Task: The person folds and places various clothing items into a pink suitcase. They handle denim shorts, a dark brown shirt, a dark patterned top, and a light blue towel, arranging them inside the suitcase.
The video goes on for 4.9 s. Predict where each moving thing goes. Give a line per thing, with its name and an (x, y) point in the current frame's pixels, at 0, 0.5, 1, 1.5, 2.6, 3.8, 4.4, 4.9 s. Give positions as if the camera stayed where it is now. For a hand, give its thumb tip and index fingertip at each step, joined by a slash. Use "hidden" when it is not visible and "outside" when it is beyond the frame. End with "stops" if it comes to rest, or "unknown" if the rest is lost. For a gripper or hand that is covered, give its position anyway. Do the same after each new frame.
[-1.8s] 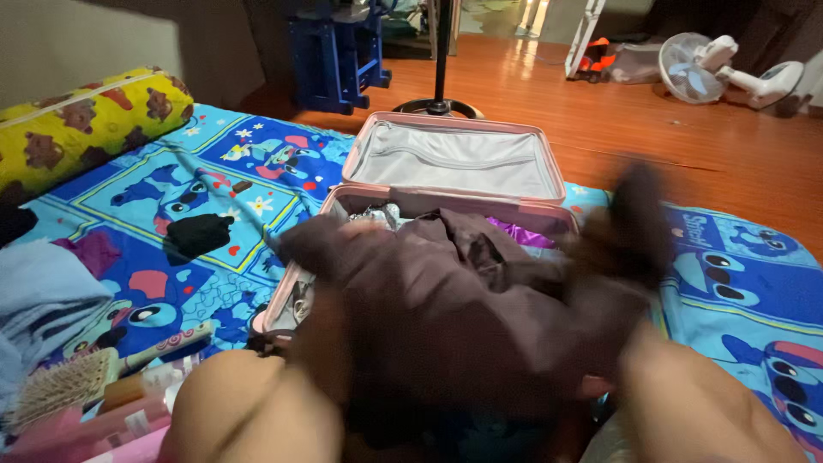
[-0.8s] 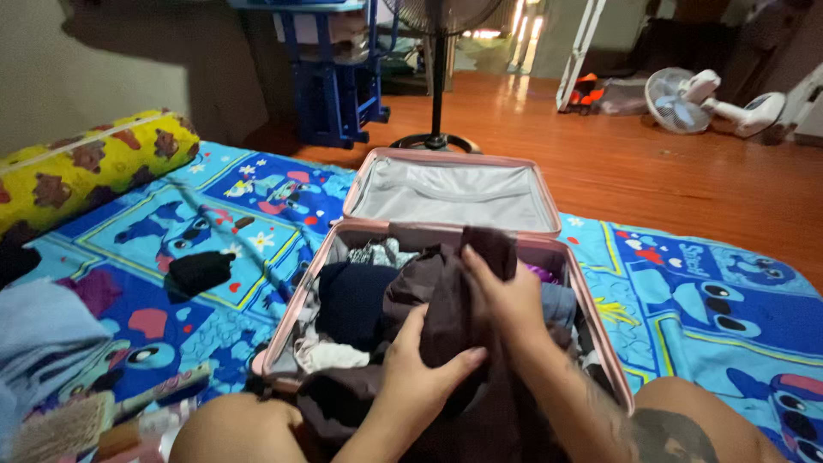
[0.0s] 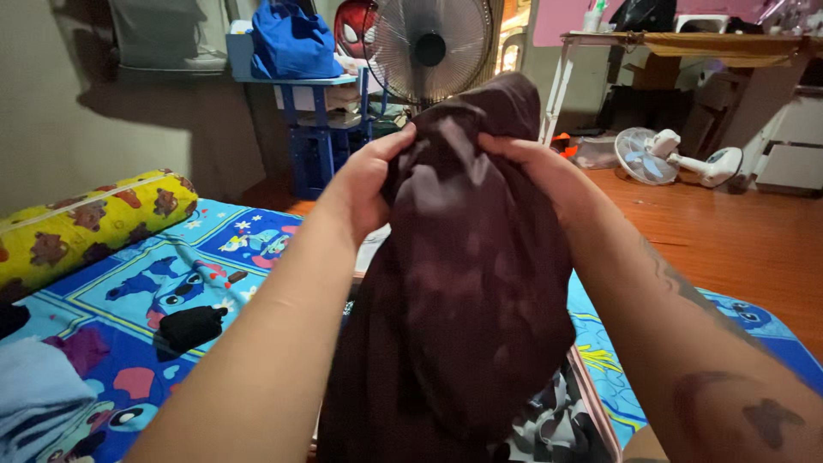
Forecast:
dark brown shirt: (463, 264) (457, 224) (442, 333) (442, 332) (445, 316) (448, 295) (450, 348) (453, 357)
left hand: (415, 131)/(441, 137) (437, 92)/(428, 101) (409, 247)/(432, 271) (429, 241)/(455, 264) (429, 204)/(435, 207) (421, 188)/(390, 181) (425, 403)/(423, 370) (428, 403)/(414, 383)
right hand: (488, 144)/(464, 159) (486, 56)/(461, 73) (468, 248)/(451, 265) (498, 246)/(459, 262) (475, 252)/(515, 204) (466, 221)/(467, 199) (498, 405)/(497, 376) (495, 402)/(513, 394)

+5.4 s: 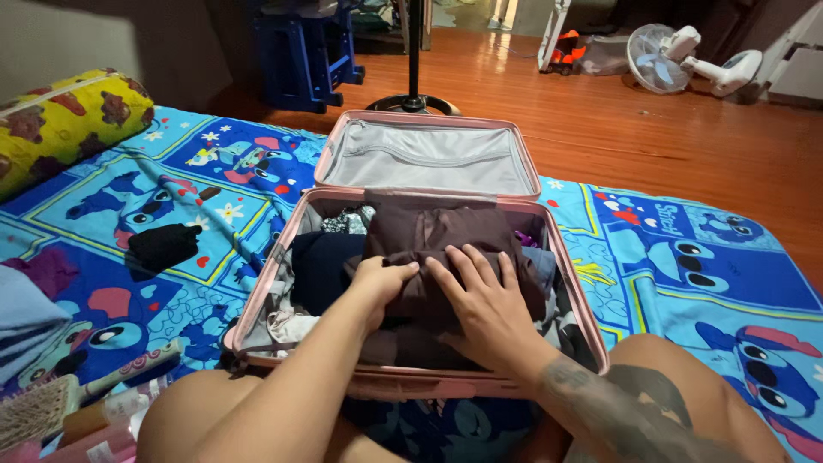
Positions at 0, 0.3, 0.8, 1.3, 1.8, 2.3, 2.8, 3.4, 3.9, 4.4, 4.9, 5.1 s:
dark brown shirt: (437, 264) (436, 270) (434, 279) (415, 283) (431, 293) (422, 304) (484, 334) (475, 335) (458, 340) (460, 329) hidden hidden
left hand: (418, 265)/(419, 269) (399, 273)/(364, 254) (426, 271)/(451, 275) (415, 263)/(450, 273) (419, 263)/(449, 266) (398, 268)/(427, 274) (421, 301)/(399, 274) (449, 367)/(463, 298) (473, 365)/(459, 310) (424, 355)/(425, 318) (163, 366)/(145, 313) (15, 422)/outside
right hand: (444, 330)/(433, 259) (445, 306)/(434, 269) (450, 281)/(445, 277) (438, 325)/(428, 260) (441, 270)/(440, 285) (456, 310)/(458, 285) (517, 330)/(502, 319) (493, 312)/(522, 306) (456, 309)/(454, 277) (426, 340)/(435, 304) (164, 342)/(159, 279) (1, 400)/outside

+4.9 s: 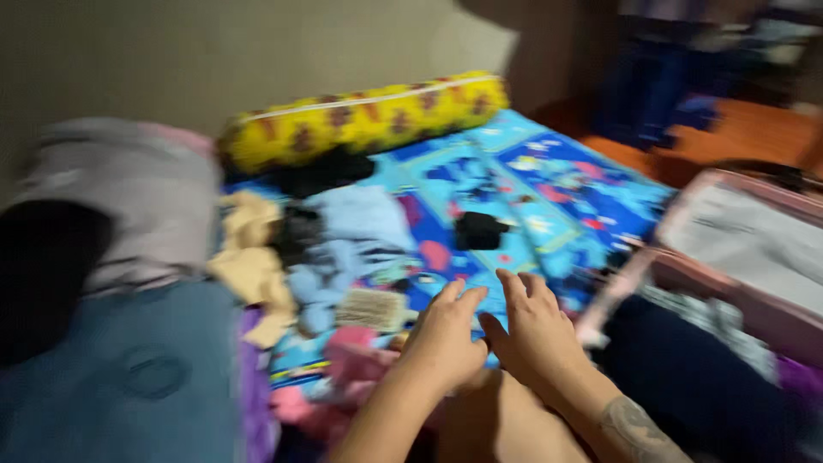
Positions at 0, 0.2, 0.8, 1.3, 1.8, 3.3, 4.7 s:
dark gray ruffled top: (296, 231) (296, 231) (296, 231) (296, 231) (269, 254) outside (753, 424)
left hand: (477, 340)/(481, 288) (377, 313)/(373, 265) (298, 317)/(274, 273) (304, 263)/(277, 231) (327, 280)/(302, 263) outside (642, 346)/(631, 305)
right hand: (484, 321)/(501, 266) (380, 295)/(391, 247) (321, 300)/(315, 254) (341, 300)/(340, 257) (360, 294)/(364, 252) outside outside

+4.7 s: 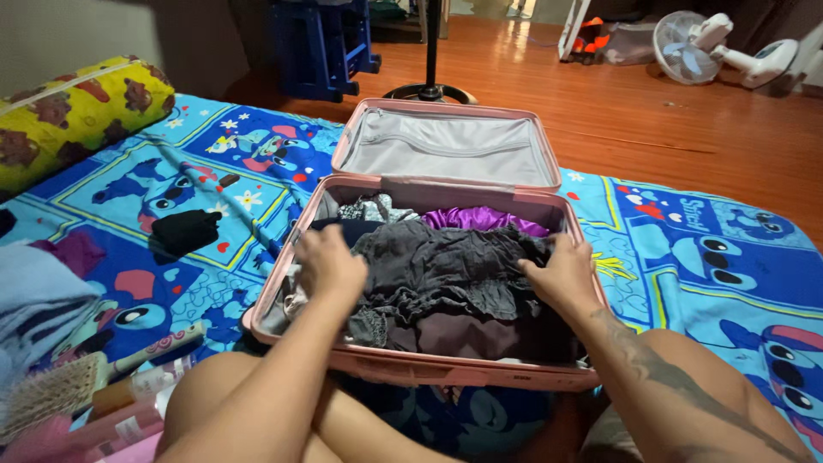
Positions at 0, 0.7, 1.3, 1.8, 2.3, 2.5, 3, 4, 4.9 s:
dark gray ruffled top: (444, 273) (447, 267) (447, 247) (471, 262) (464, 202) (490, 160) (467, 233) (468, 231) (466, 303)
left hand: (363, 261)/(344, 235) (396, 280)/(394, 267) (420, 197)/(435, 199) (437, 224)/(430, 175) (427, 147)/(429, 127) (449, 121)/(448, 96) (431, 153)/(436, 161) (461, 164)/(466, 169) (439, 325)/(448, 300)
right hand: (521, 262)/(552, 238) (500, 282)/(503, 261) (475, 207)/(455, 212) (480, 232)/(460, 215) (500, 163)/(500, 149) (517, 132)/(523, 130) (501, 180)/(488, 185) (486, 190)/(476, 161) (505, 332)/(487, 308)

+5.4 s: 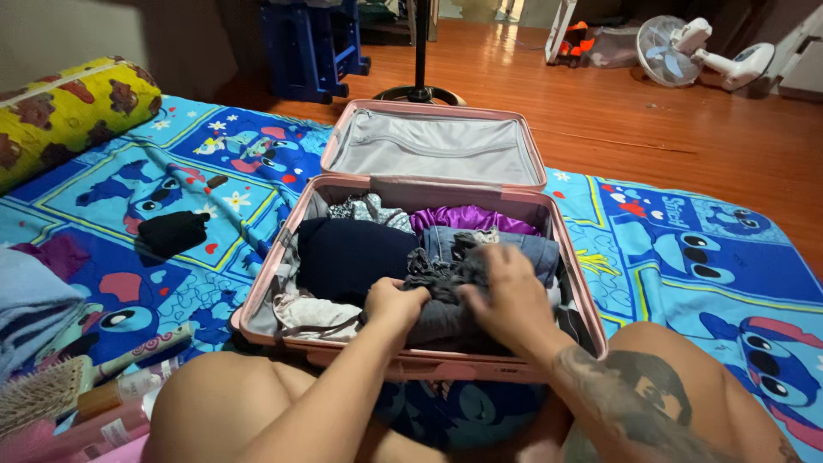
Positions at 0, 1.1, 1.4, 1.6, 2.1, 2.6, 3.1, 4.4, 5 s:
dark gray ruffled top: (444, 296) (422, 294) (424, 282) (413, 271) (403, 255) (367, 166) (377, 213) (366, 210) (366, 211)
left hand: (424, 294)/(410, 291) (416, 281)/(393, 253) (436, 284)/(438, 296) (422, 259)/(455, 274) (404, 229)/(412, 258) (342, 157)/(358, 162) (355, 194)/(369, 198) (334, 217)/(320, 215) (364, 233)/(356, 212)
right hand: (458, 292)/(478, 249) (435, 323)/(429, 285) (437, 286)/(451, 278) (439, 275)/(450, 268) (434, 239)/(442, 254) (399, 166)/(401, 165) (399, 215)/(424, 205) (408, 200)/(429, 191) (366, 231)/(370, 211)

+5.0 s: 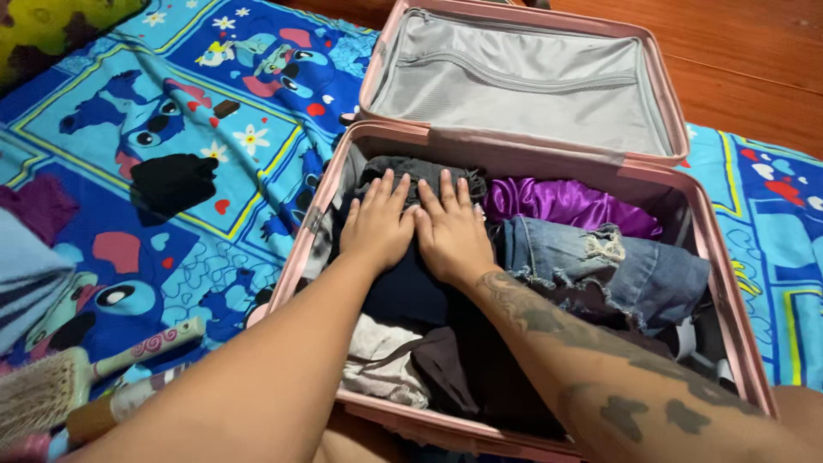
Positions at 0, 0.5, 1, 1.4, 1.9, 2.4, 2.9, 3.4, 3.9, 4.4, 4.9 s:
light blue towel: (28, 273) (28, 273) (28, 273) (28, 273) outside (102, 277) (394, 208) (489, 336) (480, 338) (478, 265) (538, 318)
left hand: (414, 207)/(404, 173) (410, 287)/(384, 235) (186, 406)/(146, 349) outside outside (145, 254)/(191, 263) (191, 383)/(137, 284) (554, 373)/(523, 338) (441, 381)/(436, 344) (319, 176)/(355, 182) (288, 428)/(404, 346)
right hand: (419, 209)/(425, 178) (416, 261)/(439, 212) (219, 420)/(189, 320) outside outside (175, 342)/(180, 220) (425, 221)/(423, 186) (608, 283)/(679, 218) (631, 328)/(639, 293) (751, 229)/(712, 210) outside

